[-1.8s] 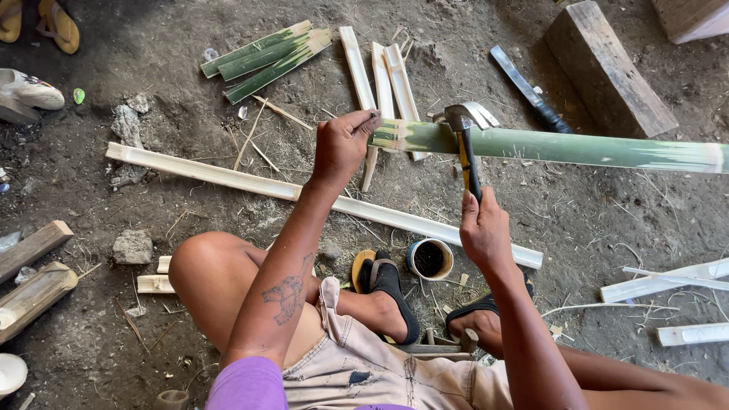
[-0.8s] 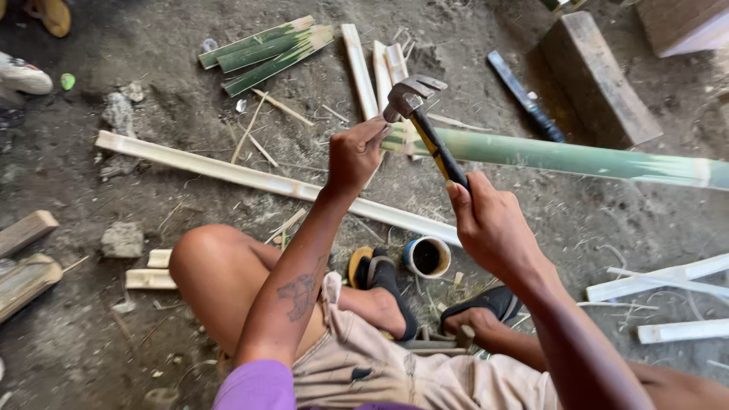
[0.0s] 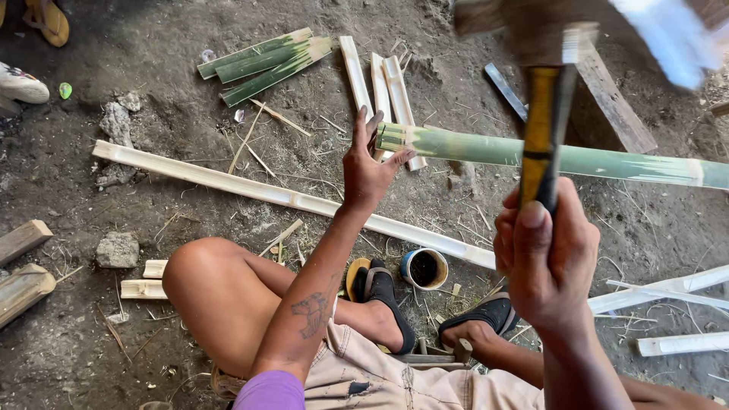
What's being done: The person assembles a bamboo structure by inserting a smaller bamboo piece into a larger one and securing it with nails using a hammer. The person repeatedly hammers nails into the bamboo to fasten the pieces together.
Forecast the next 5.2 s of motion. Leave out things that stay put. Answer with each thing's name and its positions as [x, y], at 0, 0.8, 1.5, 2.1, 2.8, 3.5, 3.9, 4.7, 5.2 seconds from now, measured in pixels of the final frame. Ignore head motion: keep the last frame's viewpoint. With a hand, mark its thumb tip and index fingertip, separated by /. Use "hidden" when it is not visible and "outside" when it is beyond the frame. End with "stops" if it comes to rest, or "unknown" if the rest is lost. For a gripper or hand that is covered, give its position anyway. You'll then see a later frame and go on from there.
claw hammer with yellow and black handle: [547, 102] [450, 112] [427, 138] [552, 226] [484, 274] [490, 276] stops
long bamboo slat with short end pieces attached: [575, 159] [570, 161] [577, 160] [598, 156] [609, 191] [291, 132] [300, 197] [253, 168] [257, 168]
left hand: [413, 152]/[364, 107] [415, 148]/[370, 104] [410, 151]/[368, 112] [364, 105]/[356, 89] [545, 205]/[526, 193] [359, 186]/[364, 163] [304, 194]/[306, 192] [356, 246]/[360, 213] [339, 206]/[345, 179]
right hand: [528, 206]/[508, 208] [469, 184]/[467, 195] [443, 192]/[450, 203] [502, 221]/[503, 219] [513, 243]/[517, 255] [441, 188]/[434, 178] [579, 190]/[642, 189] [492, 172]/[503, 160] [485, 192]/[491, 178]

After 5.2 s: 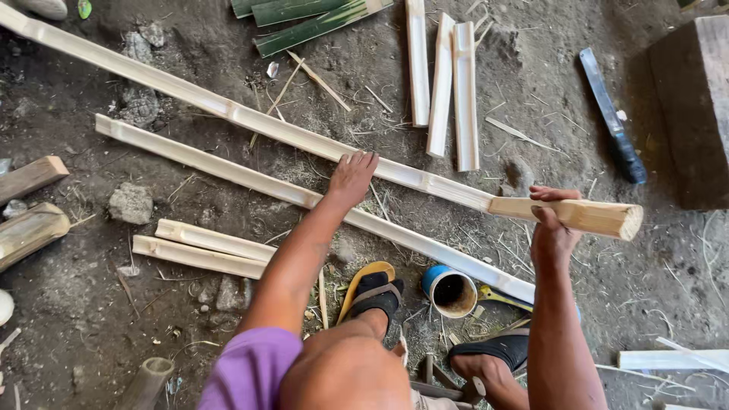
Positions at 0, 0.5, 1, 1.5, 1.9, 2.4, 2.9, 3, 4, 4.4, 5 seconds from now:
long bamboo slat with short end pieces attached: [285, 132] [273, 149] [271, 162] [283, 167] [324, 179] [200, 141] [247, 161] [232, 156] [282, 165] [240, 157] [237, 163]
long split bamboo slat with mottled green back: [308, 199] [308, 199] [314, 203] [295, 190] [302, 153] [329, 171] [302, 151] [299, 143] [266, 110] [269, 113] [290, 121]
left hand: [367, 183]/[379, 155] [360, 182]/[370, 167] [390, 231]/[390, 229] [357, 194]/[364, 192] [295, 141]/[289, 138] [320, 156]/[320, 152] [324, 152]/[341, 134] [323, 142]/[339, 126] [336, 142]/[337, 82] [477, 176]/[495, 132] [543, 207]/[576, 169]
right hand: [537, 210]/[550, 197] [549, 207]/[561, 195] [570, 203]/[614, 185] [610, 206]/[597, 187] [634, 193]/[604, 157] [638, 200]/[603, 174] [624, 187]/[605, 171] [629, 187]/[615, 168] [622, 186]/[603, 173] [606, 189]/[605, 167] [582, 188]/[581, 161]

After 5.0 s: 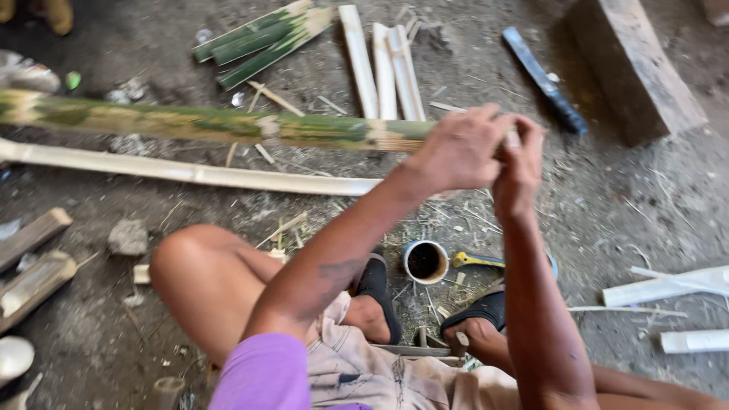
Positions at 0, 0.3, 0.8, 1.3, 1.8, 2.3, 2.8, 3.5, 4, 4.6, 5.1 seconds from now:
long bamboo slat with short end pieces attached: [211, 175] [209, 171] [139, 161] [203, 176] [193, 174] [249, 173] [244, 187] [242, 177] [241, 176] [257, 185] [264, 195]
long split bamboo slat with mottled green back: [245, 126] [239, 140] [245, 171] [210, 154] [207, 131] [274, 127] [280, 157] [284, 129] [279, 137] [313, 178] [309, 189]
left hand: [487, 163]/[507, 123] [448, 170]/[464, 127] [429, 181]/[434, 126] [301, 143]/[297, 145] [296, 137]/[294, 138] [374, 142]/[374, 141] [343, 167]/[345, 170] [362, 149]/[357, 153] [356, 148]/[351, 158] [518, 252]/[537, 217] [511, 246]/[528, 212]
right hand: [514, 137]/[510, 116] [465, 144]/[463, 121] [452, 149]/[451, 130] [495, 139]/[482, 131] [507, 140]/[495, 135] [615, 155]/[594, 153] [568, 195]/[551, 184] [569, 207]/[553, 192] [564, 214]/[547, 201] [546, 239]/[543, 215] [522, 233]/[529, 206]

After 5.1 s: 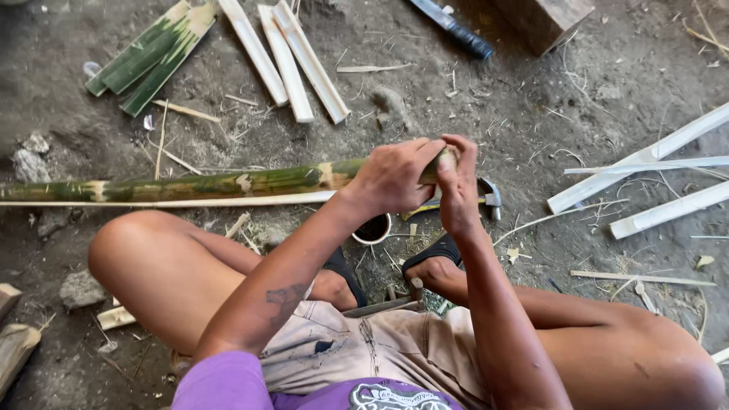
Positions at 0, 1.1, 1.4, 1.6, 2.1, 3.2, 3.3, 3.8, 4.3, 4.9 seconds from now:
long bamboo slat with short end pieces attached: [182, 203] [150, 215] [103, 218] [114, 214] [128, 190] [133, 212] [136, 208] [166, 181] [61, 154] [6, 165]
long split bamboo slat with mottled green back: [228, 184] [209, 172] [208, 154] [198, 129] [193, 138] [191, 152] [192, 156] [196, 164] [203, 156] [202, 159]
left hand: [439, 180]/[444, 143] [404, 156]/[397, 119] [394, 156]/[393, 109] [308, 179]/[308, 131] [309, 123]/[307, 116] [308, 140]/[301, 149] [297, 139]/[294, 147] [319, 123]/[294, 142] [300, 111]/[293, 121] [318, 142]/[302, 115]
right hand: [443, 164]/[447, 138] [431, 126]/[426, 131] [433, 114]/[434, 113] [430, 112]/[433, 110] [441, 116]/[440, 119] [453, 133]/[437, 131] [447, 122]/[438, 135] [452, 80]/[434, 89] [441, 41]/[423, 57] [457, 55]/[438, 68]

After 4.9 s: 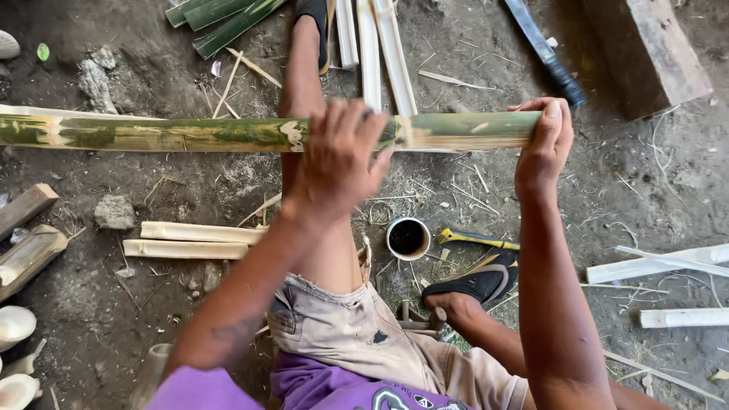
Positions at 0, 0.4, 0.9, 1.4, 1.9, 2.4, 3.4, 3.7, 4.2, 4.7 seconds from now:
claw hammer with yellow and black handle: [484, 239] [484, 239] [484, 239] [484, 239] [490, 247] [501, 251] [550, 198] [562, 156] [501, 135] [488, 151]
long bamboo slat with short end pieces attached: [102, 114] [187, 132] [224, 122] [232, 123] [240, 125] [240, 125] [240, 125] [240, 125] [253, 114] [255, 109]
long split bamboo slat with mottled green back: [268, 134] [274, 147] [272, 148] [276, 149] [279, 151] [276, 150] [281, 148] [283, 148] [275, 157] [279, 159]
left hand: [387, 153]/[381, 123] [411, 239]/[412, 241] [423, 239]/[430, 225] [512, 118]/[520, 103] [517, 138]/[511, 132] [508, 147]/[511, 143] [503, 137]/[509, 140] [514, 157]/[512, 133] [478, 196]/[493, 143] [481, 209]/[486, 154]
right hand: [556, 105]/[529, 110] [540, 110]/[510, 117] [523, 124]/[493, 122] [509, 132]/[490, 126] [466, 215]/[475, 224] [510, 233]/[516, 233] [565, 267]/[573, 264] [511, 210]/[527, 192] [469, 178]/[477, 149] [462, 196]/[471, 164]

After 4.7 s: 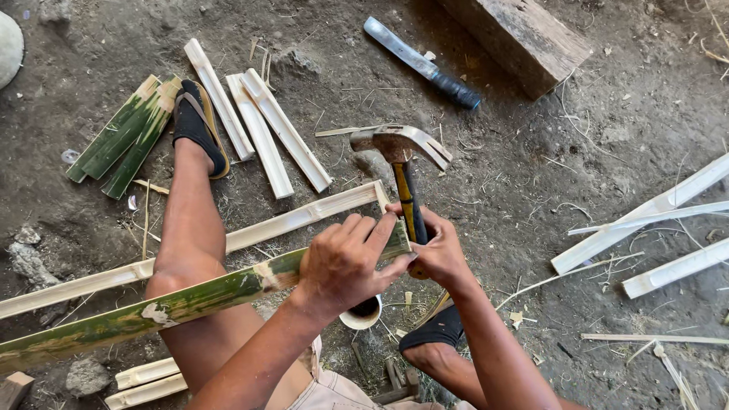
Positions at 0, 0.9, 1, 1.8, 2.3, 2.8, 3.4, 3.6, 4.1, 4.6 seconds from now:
claw hammer with yellow and black handle: [406, 188] [400, 179] [401, 173] [525, 243] [497, 246] [466, 226] [498, 244] [456, 222] [445, 223] [437, 224]
long bamboo slat with short end pieces attached: [142, 270] [138, 275] [136, 278] [28, 399] stops
long split bamboo slat with mottled green back: [188, 302] [187, 299] [185, 296] [194, 279] [194, 277] [194, 277] [193, 279] [196, 277] [188, 282] [188, 282]
left hand: [408, 262]/[389, 210] [401, 245]/[388, 200] [404, 239]/[388, 194] [410, 210]/[395, 175] [413, 208]/[394, 174] [415, 207]/[393, 164] [416, 205]/[375, 140] [413, 211]/[374, 143] [371, 260]/[367, 251] [375, 267]/[375, 266]
right hand: [395, 245]/[393, 208] [388, 230]/[388, 198] [396, 230]/[398, 198] [531, 332]/[528, 315] [490, 298]/[501, 291] [479, 280]/[492, 282] [484, 293]/[492, 286] [472, 279]/[485, 280] [455, 267]/[473, 266] [443, 264]/[460, 267]

